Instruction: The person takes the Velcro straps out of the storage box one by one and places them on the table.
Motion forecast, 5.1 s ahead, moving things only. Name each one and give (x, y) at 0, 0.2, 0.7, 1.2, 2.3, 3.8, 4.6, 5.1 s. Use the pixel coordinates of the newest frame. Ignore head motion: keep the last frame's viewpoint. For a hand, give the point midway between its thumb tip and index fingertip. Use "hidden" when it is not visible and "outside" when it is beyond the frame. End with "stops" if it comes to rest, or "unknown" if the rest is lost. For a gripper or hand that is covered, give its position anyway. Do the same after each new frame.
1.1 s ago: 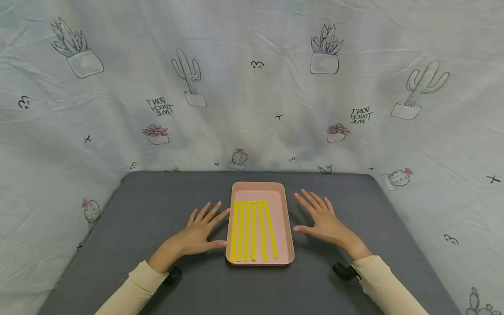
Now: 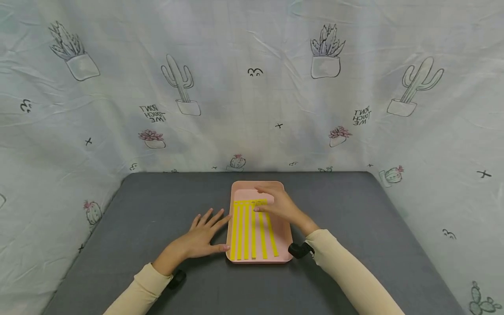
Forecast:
right hand: (252, 199) (244, 197) (234, 202) (233, 206) (231, 211) (230, 210) (229, 207) (229, 199)

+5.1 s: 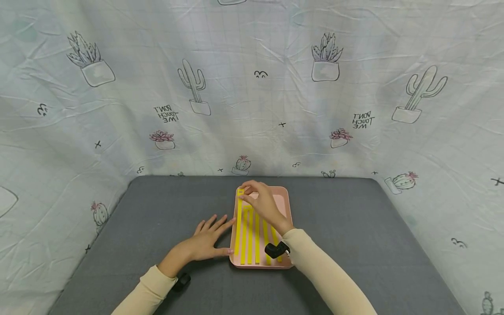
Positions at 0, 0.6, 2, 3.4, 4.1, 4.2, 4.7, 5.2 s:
yellow Velcro strap: (239, 221) (240, 207) (299, 202) (308, 238) (301, 233) stops
right hand: (236, 194) (237, 179) (303, 173) (303, 208) (297, 206) stops

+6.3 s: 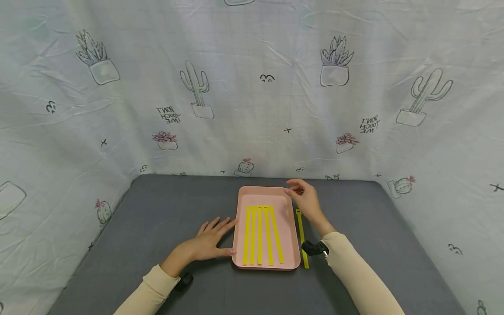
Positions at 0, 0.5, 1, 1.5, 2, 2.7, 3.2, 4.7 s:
right hand: (284, 188) (262, 192) (249, 203) (244, 210) (244, 212) (244, 214) (243, 214) (243, 207)

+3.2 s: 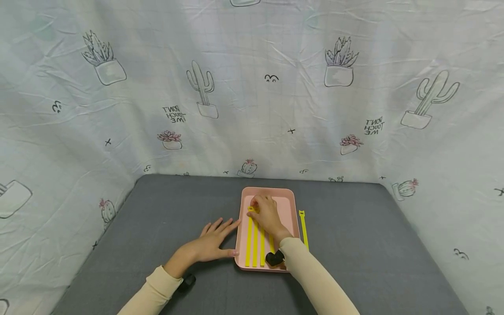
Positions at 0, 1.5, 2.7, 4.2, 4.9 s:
yellow Velcro strap: (250, 236) (252, 233) (256, 220) (317, 226) (318, 252)
right hand: (246, 211) (247, 202) (255, 189) (320, 194) (318, 220)

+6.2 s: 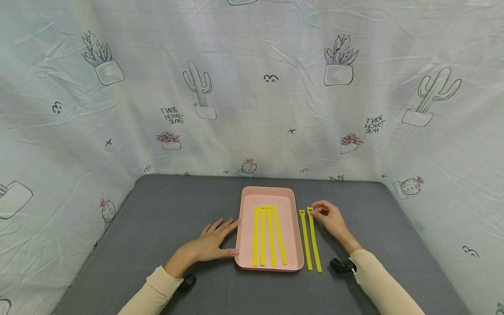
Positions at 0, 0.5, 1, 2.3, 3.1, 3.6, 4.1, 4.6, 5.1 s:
right hand: (310, 211) (308, 212) (308, 214) (307, 212) (309, 195) (294, 191) (275, 193) (261, 200) (254, 207)

